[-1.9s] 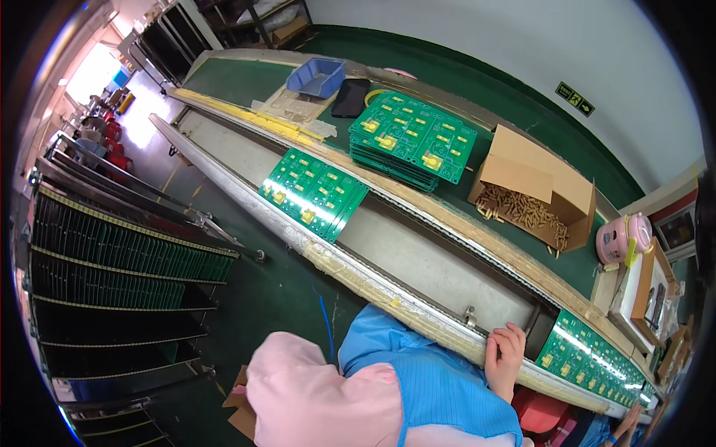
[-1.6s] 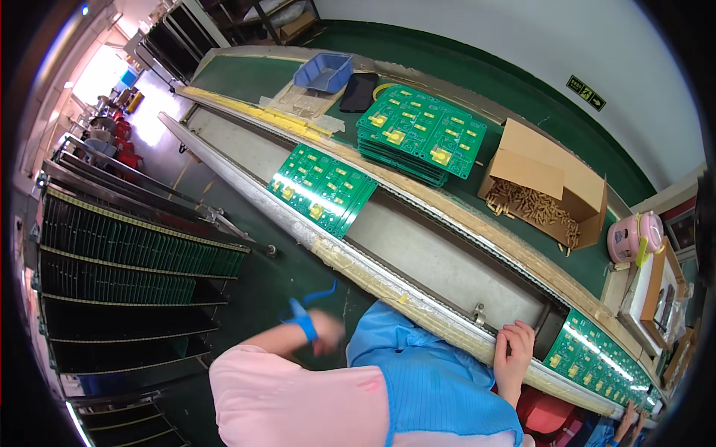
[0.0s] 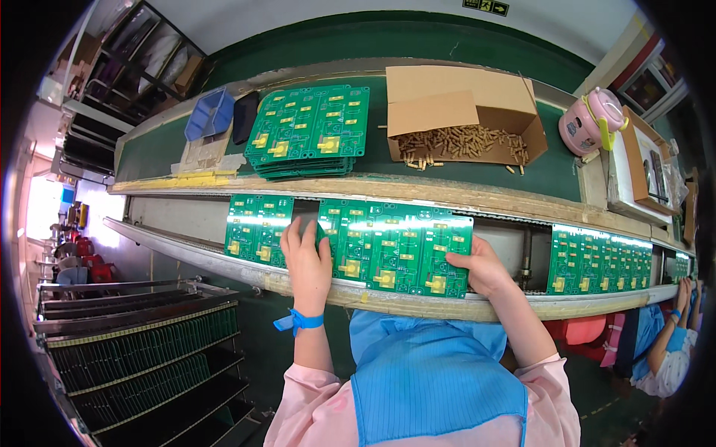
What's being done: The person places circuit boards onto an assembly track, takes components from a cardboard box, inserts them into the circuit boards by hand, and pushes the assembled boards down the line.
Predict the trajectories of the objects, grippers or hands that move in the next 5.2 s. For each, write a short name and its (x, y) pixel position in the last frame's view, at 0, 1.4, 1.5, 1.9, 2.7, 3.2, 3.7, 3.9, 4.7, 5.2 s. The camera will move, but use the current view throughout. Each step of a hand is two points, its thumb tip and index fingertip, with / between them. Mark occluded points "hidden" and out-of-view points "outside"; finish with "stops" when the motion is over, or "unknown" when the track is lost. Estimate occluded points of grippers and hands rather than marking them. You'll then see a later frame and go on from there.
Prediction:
green circuit board panel: (420, 251) (470, 260) (467, 259) (457, 258) (501, 258) (505, 257) (498, 256) (499, 256) (502, 257) (494, 255)
green circuit board panel: hidden hidden hidden hidden (436, 252) (449, 253) (427, 249) (417, 248) (417, 248) (411, 245)
green circuit board panel: (345, 240) (375, 228) (373, 228) (358, 230) (358, 230) (358, 230) (358, 230) (358, 230) (358, 230) (352, 235)
green circuit board panel: hidden (417, 237) (416, 237) (420, 240) (401, 240) (430, 238) (413, 242) (320, 238) (258, 228) (272, 223)
left hand: (322, 240)/(307, 220) (404, 255)/(394, 232) (402, 257)/(389, 229) (383, 256)/(360, 212) (340, 244)/(315, 215) (394, 251)/(350, 205) (353, 239)/(328, 202) (266, 234)/(251, 205) (254, 211)/(224, 199) (408, 251)/(394, 205)
right hand: (443, 256)/(439, 238) (495, 262)/(494, 245) (492, 262)/(491, 243) (484, 261)/(483, 241) (523, 256)/(539, 231) (453, 275)/(459, 241) (446, 280)/(449, 247) unknown

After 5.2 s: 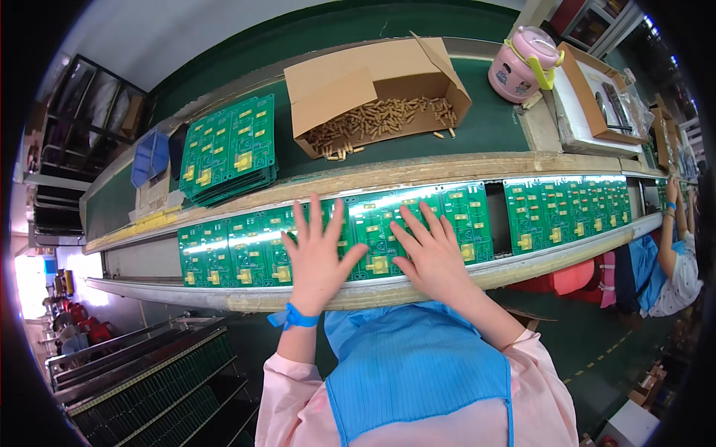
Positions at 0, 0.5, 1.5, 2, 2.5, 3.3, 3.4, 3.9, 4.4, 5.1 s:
green circuit board panel: (354, 237) (336, 241) stops
green circuit board panel: (265, 248) (249, 249) stops
small tan cylindrical component: (439, 135) (439, 135) (439, 135) (439, 135) (439, 135) (439, 135) (439, 135) (440, 137) (448, 155) (449, 201)
left hand: (353, 244)/(326, 202) (344, 251)/(320, 211) (346, 178)/(350, 163) (344, 174)/(346, 164) (388, 199)/(397, 188) (390, 209)/(393, 202) (391, 211)/(395, 204) (391, 213)/(394, 207) (396, 218)/(403, 212) (326, 189)/(336, 168)
right hand: (399, 261)/(396, 228) (399, 264)/(397, 228) (462, 157)/(457, 151) (475, 214)/(470, 208) (470, 221)/(467, 214) (471, 200)/(468, 200) (456, 177)/(454, 172) (441, 146)/(440, 138) (453, 157)/(452, 155) (455, 205)/(454, 203)

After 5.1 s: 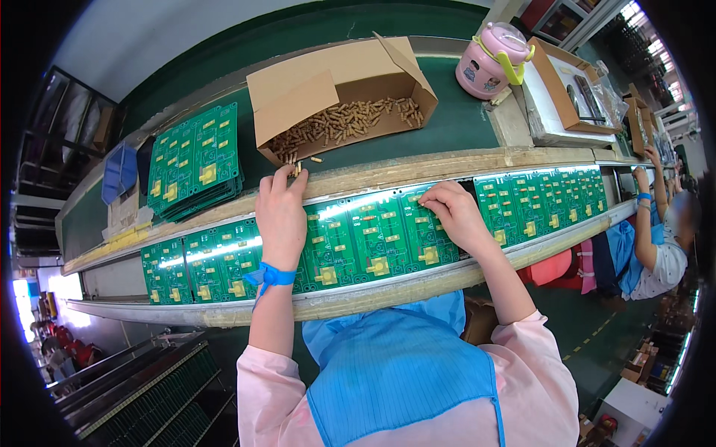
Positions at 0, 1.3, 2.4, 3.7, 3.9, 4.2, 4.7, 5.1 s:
left hand: (294, 196)/(303, 174) (314, 234)/(317, 226) (343, 218)/(344, 210) (345, 224)/(351, 216) (341, 221)/(347, 209) (336, 218)/(338, 211) stops
right hand: (426, 205)/(424, 203) (428, 210)/(421, 204) (414, 139)/(405, 129) (429, 188)/(422, 184) (428, 212)/(423, 207) (432, 216)/(428, 211) (428, 223)/(425, 218) (427, 223)/(425, 219)

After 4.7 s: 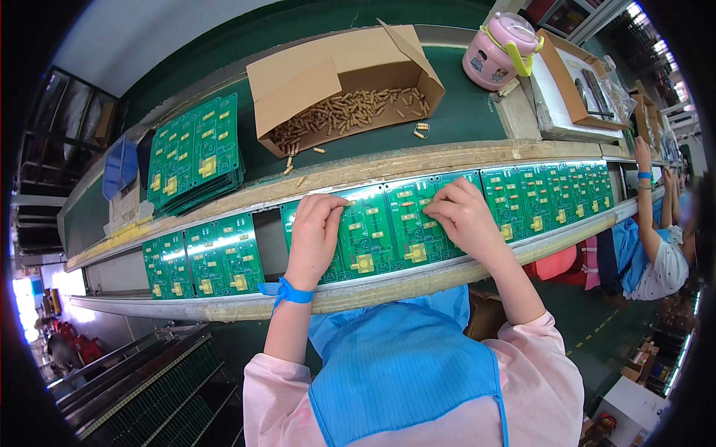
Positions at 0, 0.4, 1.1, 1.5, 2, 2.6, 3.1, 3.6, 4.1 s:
green circuit board panel: (435, 218) (435, 218) (435, 218) (435, 218) (435, 218) (440, 215) (446, 213) (514, 198) (519, 202)
green circuit board panel: (339, 235) (339, 235) (339, 235) (339, 235) (339, 235) (339, 235) (339, 235) (334, 236) (384, 227)
green circuit board panel: (510, 202) (510, 202) (510, 202) (510, 202) (510, 202) (510, 202) (524, 199) (563, 190) (567, 193)
green circuit board panel: (562, 193) (562, 193) (562, 193) (562, 193) (562, 193) (562, 193) (576, 188) (597, 183) (599, 186)
green circuit board panel: (597, 187) (597, 187) (597, 187) (597, 187) (597, 187) (597, 187) (608, 183) (622, 177) (620, 182)
left hand: (340, 210)/(342, 205) (341, 212)/(343, 205) (343, 213)/(345, 208) (344, 212)/(346, 207) (350, 221)/(357, 212) (347, 223)/(354, 215) (345, 224)/(349, 202) (308, 261)/(298, 226) (310, 200)/(308, 183)
right hand: (434, 216)/(431, 210) (433, 215)/(431, 212) (424, 141)/(422, 123) (426, 137)/(424, 133) (428, 148)/(426, 144) (399, 266)/(401, 262) (412, 260)/(413, 256) (485, 233)/(487, 228) (452, 203)/(445, 196)

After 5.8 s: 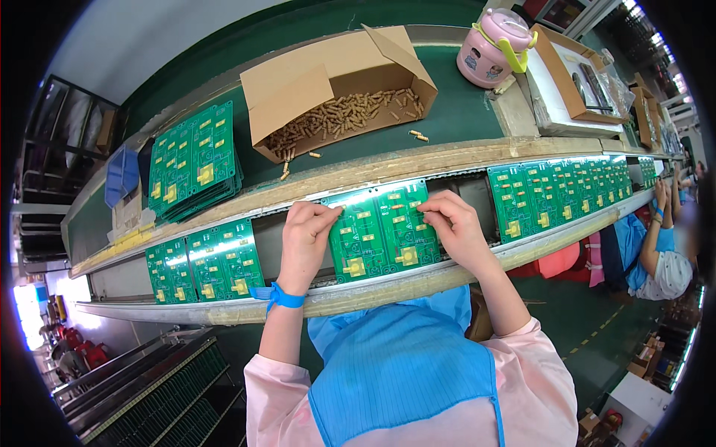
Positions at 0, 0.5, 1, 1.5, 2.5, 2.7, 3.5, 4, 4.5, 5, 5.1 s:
green circuit board panel: (381, 230) (381, 230) (381, 230) (381, 230) (382, 228) (388, 229) hidden hidden (404, 225) (415, 219) (426, 216)
left hand: (334, 220)/(339, 209) (340, 224)/(345, 214) (342, 224)/(344, 218) (343, 223)/(345, 219) (338, 239)/(318, 195) (351, 247)/(313, 206) unknown
right hand: (428, 216)/(421, 209) (427, 212)/(420, 207) (430, 215)/(421, 208) (425, 216)/(424, 214) (427, 141)/(424, 132) (422, 159)/(417, 153) (404, 218)/(401, 213) (400, 222)/(396, 216) (404, 227)/(399, 223) (372, 278)/(370, 249) (381, 270)/(383, 244)

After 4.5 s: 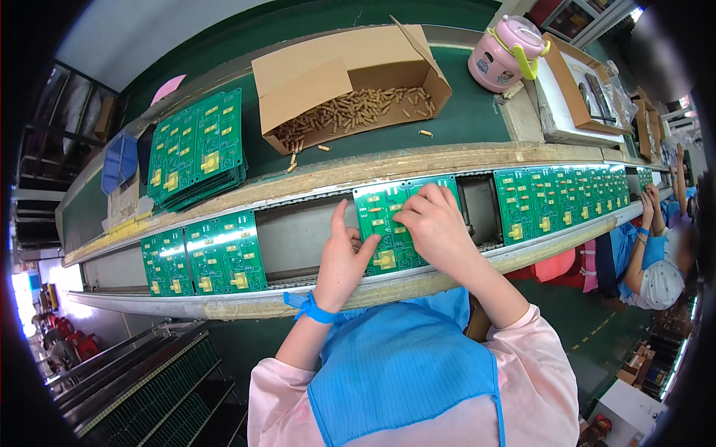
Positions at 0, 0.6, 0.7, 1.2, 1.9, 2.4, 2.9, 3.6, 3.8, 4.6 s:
green circuit board panel: (521, 205) (521, 205) (521, 205) (515, 202) (511, 202) (511, 202) (470, 205) (507, 205) stops
green circuit board panel: (406, 223) (417, 218) (428, 215) (461, 204) (476, 208) (476, 208) (429, 214) (437, 216) stops
green circuit board panel: (568, 197) (568, 197) (568, 197) (565, 196) (558, 196) (558, 196) (522, 200) (550, 198) stops
green circuit board panel: (600, 190) (600, 190) (600, 190) (609, 189) (604, 188) (595, 190) (581, 189) (589, 186) stops
left hand: (377, 239)/(343, 203) (356, 230)/(358, 211) (358, 233)/(359, 213) (360, 245)/(357, 224) (376, 268)/(369, 242) (385, 270)/(377, 235) (382, 269)/(373, 238) (374, 272)/(368, 242) stops
right hand: (409, 225)/(403, 221) (374, 276)/(373, 245) (383, 267)/(386, 242) (447, 236)/(448, 228) (572, 201)/(578, 198) (602, 193)/(608, 199) (604, 196)/(606, 199) (602, 185)/(602, 180) stops

